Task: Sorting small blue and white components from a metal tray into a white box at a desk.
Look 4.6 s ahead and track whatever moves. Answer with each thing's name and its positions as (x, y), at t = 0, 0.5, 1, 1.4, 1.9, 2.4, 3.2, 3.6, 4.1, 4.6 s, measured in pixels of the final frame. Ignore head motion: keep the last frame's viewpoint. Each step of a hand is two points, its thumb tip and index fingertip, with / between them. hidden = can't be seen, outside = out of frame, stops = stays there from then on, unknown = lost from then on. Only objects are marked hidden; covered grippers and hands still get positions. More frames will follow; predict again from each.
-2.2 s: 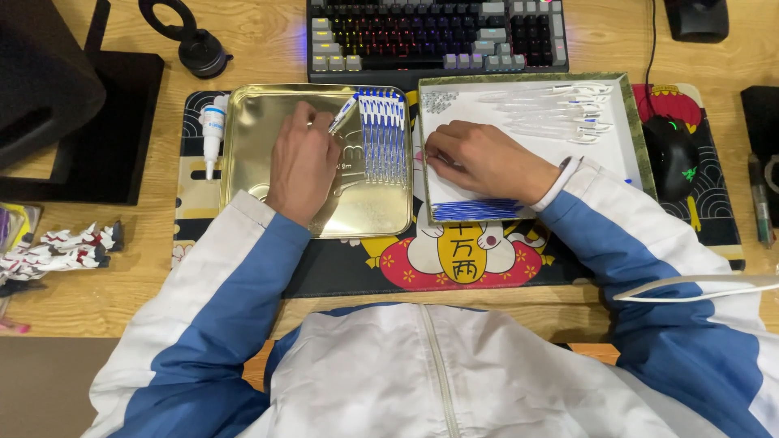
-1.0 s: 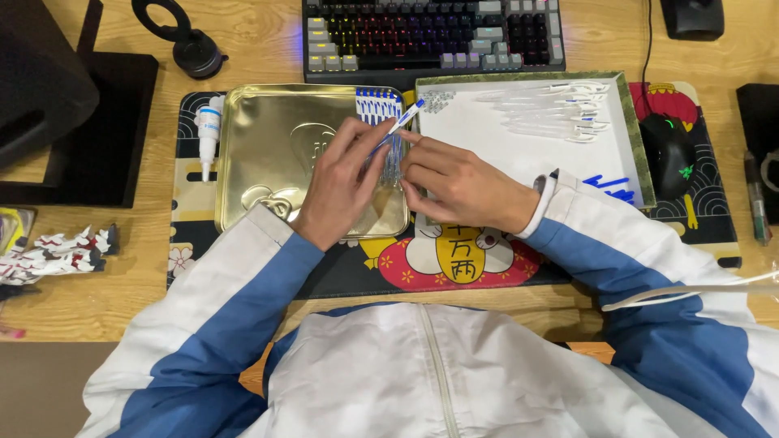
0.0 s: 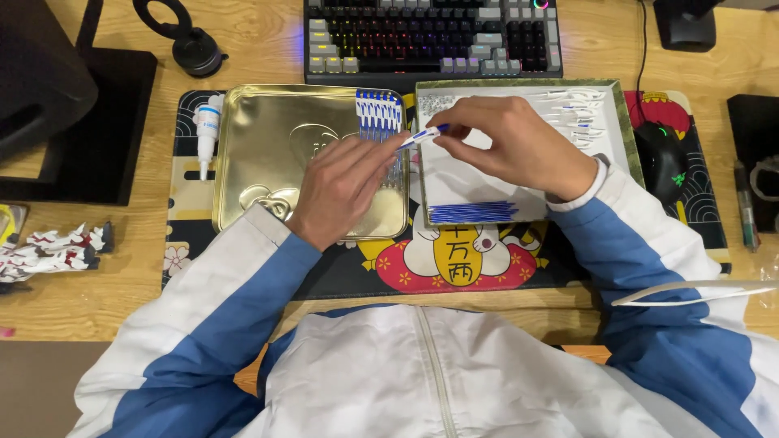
clear pen barrel with white clip: (410, 141) (405, 144) (405, 141) (413, 147) (437, 150) (437, 123) (435, 117) (428, 98) (423, 94) (414, 84)
short blue pen plunger: (442, 128) (465, 125) (532, 125) (569, 183) hidden hidden hidden (561, 173) stops
thin blue ink refill: hidden hidden hidden hidden hidden hidden (472, 128) (488, 107) (486, 105) (494, 117)
left hand: (390, 158)/(405, 134) (384, 161)/(395, 143) (384, 154)/(398, 141) (392, 161)/(405, 144) (420, 157)/(438, 145) (418, 130)/(437, 122) (403, 118)/(429, 116) (386, 103)/(416, 88) (376, 101)/(407, 83) (365, 95)/(398, 72)
right hand: (436, 143)/(431, 126) (482, 128)/(487, 118) (551, 130)/(545, 119) (598, 190)/(587, 183) (502, 158)/(492, 124) (480, 135)/(474, 133) (490, 141)/(480, 135) (525, 116)/(523, 116) (519, 114)/(525, 125) (542, 124)/(537, 120)

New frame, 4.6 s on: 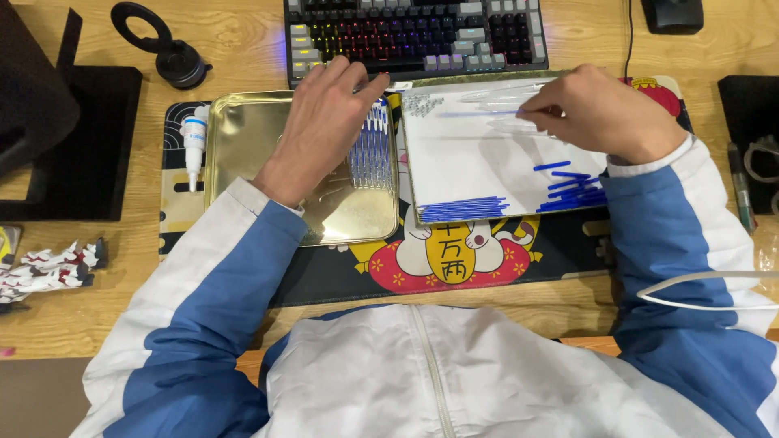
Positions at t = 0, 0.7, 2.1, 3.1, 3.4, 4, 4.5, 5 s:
clear pen barrel with white clip: (396, 85) (403, 90) (562, 86) (552, 85) hidden hidden hidden hidden
clear pen barrel with white clip: (343, 132) (343, 132) (343, 132) (343, 132) (343, 132) (328, 124) (304, 122) (295, 127)
thin blue ink refill: (480, 113) (455, 207) hidden hidden hidden hidden hidden hidden
left hand: (348, 98)/(379, 74) (356, 102)/(387, 78) (462, 233)/(436, 231) (416, 162)/(426, 154) (332, 138)/(337, 118) (346, 147)/(346, 125) (320, 137)/(311, 120) (301, 138)/(295, 128)
right hand: (527, 118)/(522, 114) (470, 224)/(449, 211) (577, 94)/(585, 88) (569, 88)/(578, 73) (486, 102)/(500, 102) (418, 131)/(423, 133) (416, 139)/(421, 141) (417, 122)/(417, 129)

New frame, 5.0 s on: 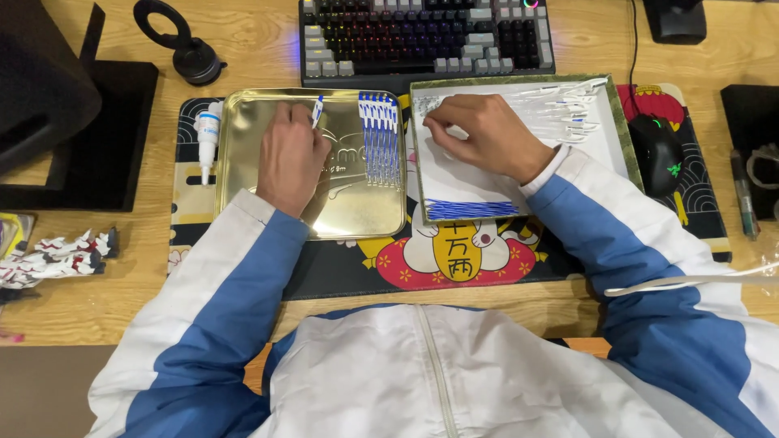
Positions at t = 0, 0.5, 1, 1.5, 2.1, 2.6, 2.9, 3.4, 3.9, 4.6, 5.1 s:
clear pen barrel with white clip: (315, 119) (384, 131) (390, 131) (399, 142) (408, 147) (411, 153) (409, 148) (418, 158) (424, 146) (426, 107) (409, 88)
short blue pen plunger: hidden hidden hidden hidden (442, 138) (552, 129) (589, 154) hidden hidden hidden hidden
thin blue ink refill: hidden hidden hidden hidden hidden hidden hidden hidden (451, 150) (456, 119) (457, 109)
left hand: (313, 136)/(308, 126) (377, 148)/(389, 120) (379, 161)/(390, 118) (380, 170)/(401, 134) (366, 172)/(406, 137) (379, 175)/(411, 146) (381, 170)/(408, 141) (397, 168)/(431, 158) (412, 154)/(430, 150) (390, 111)/(422, 94) (380, 97)/(415, 77)
right hand: (429, 121)/(429, 128) (391, 192)/(388, 194) (384, 194)/(392, 195) (410, 153)/(413, 167) (451, 139)/(452, 132) (572, 128)/(565, 125) (590, 149)/(582, 147) (455, 170)/(446, 147) (454, 159)/(448, 139) (470, 132)/(468, 129) (469, 123)/(473, 124)

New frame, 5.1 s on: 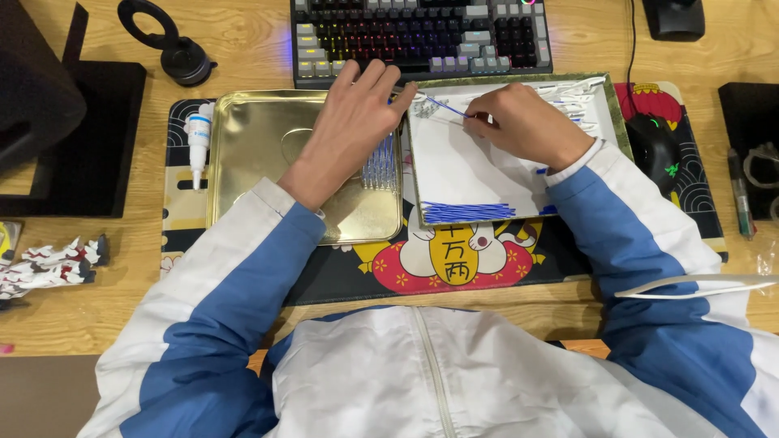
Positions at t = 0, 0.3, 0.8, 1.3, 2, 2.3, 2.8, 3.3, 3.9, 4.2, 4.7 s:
clear pen barrel with white clip: (403, 90) (399, 88) (396, 84) (400, 84) (454, 132) (485, 122) (550, 92) (547, 91) hidden hidden hidden
clear pen barrel with white clip: (358, 131) (358, 131) (358, 131) (358, 131) (358, 131) (358, 131) (358, 131) (358, 131) (358, 131) (358, 131) (348, 119)
thin blue ink refill: (453, 109) (455, 108) (457, 112) (460, 206) (465, 197) (465, 197) (482, 203) (481, 208) hidden hidden hidden
left hand: (373, 98)/(409, 78) (371, 94)/(400, 73) (365, 92)/(392, 68) (368, 92)/(395, 70) (407, 138)/(473, 91) (425, 151)/(478, 125) (473, 223)/(467, 217) (471, 222)/(443, 228) (393, 145)/(400, 132) (359, 143)/(364, 132) (353, 145)/(358, 136)
right hand: (465, 124)/(469, 125) (468, 123)/(469, 122) (470, 125)/(470, 122) (471, 200)/(465, 195) (463, 140)/(473, 128) (500, 118)/(503, 117) (580, 93)/(578, 93) (577, 95)/(576, 95) (480, 108)/(482, 109) (414, 141)/(422, 148) (414, 148)/(422, 154)

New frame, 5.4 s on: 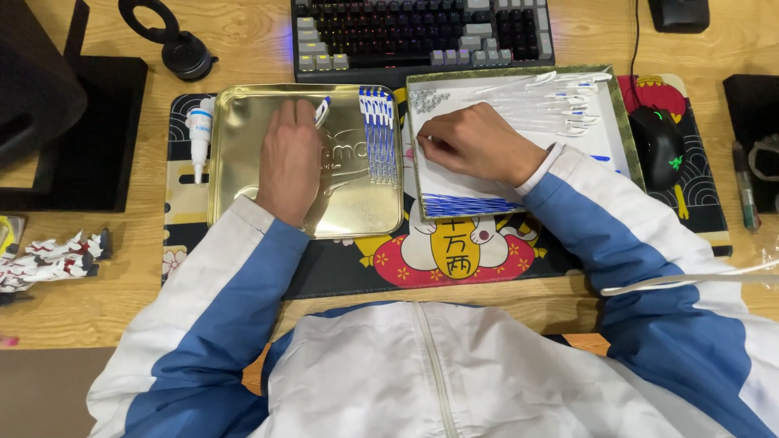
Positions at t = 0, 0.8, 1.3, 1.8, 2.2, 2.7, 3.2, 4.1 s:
clear pen barrel with white clip: (319, 118) (382, 126) (383, 128) (393, 135) (407, 145) (413, 150) (417, 159) (414, 163)
short blue pen plunger: hidden hidden hidden (423, 118) (437, 130) (525, 86) (594, 171) hidden
left hand: (309, 135)/(309, 125) (374, 142)/(385, 114) (374, 155)/(388, 117) (360, 161)/(395, 123) (361, 168)/(404, 132) (383, 165)/(407, 138) (391, 172)/(415, 150) (393, 174)/(415, 153)
right hand: (419, 141)/(431, 148) (384, 166)/(384, 168) (381, 176)/(387, 182) (411, 128)/(408, 106) (448, 129)/(442, 123) (548, 91)/(547, 78) (582, 165)/(580, 159) (552, 167)/(548, 162)

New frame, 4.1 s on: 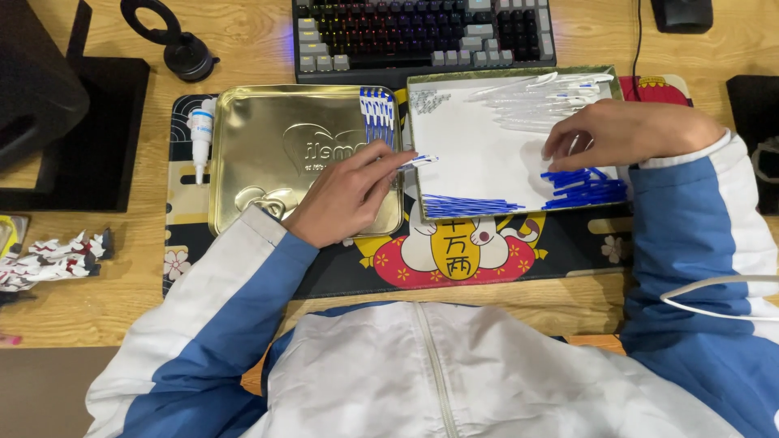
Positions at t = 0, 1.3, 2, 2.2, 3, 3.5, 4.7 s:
clear pen barrel with white clip: (410, 164) (413, 110) (412, 95) (411, 93) (401, 77) stops
thin blue ink refill: hidden (461, 116) (471, 105) (472, 103) (474, 98) (475, 94) (464, 183)
left hand: (393, 175)/(415, 153) (386, 115)/(411, 111) (385, 102)/(412, 86) (377, 100)/(408, 84) (364, 90)/(391, 69) (362, 89)/(391, 65) (368, 91)/(392, 61)
right hand: (552, 167)/(548, 163) (491, 126)/(488, 122) (505, 117)/(502, 114) (507, 116)/(504, 113) (510, 114)/(507, 111) (512, 104)/(511, 102) (493, 189)/(482, 175)

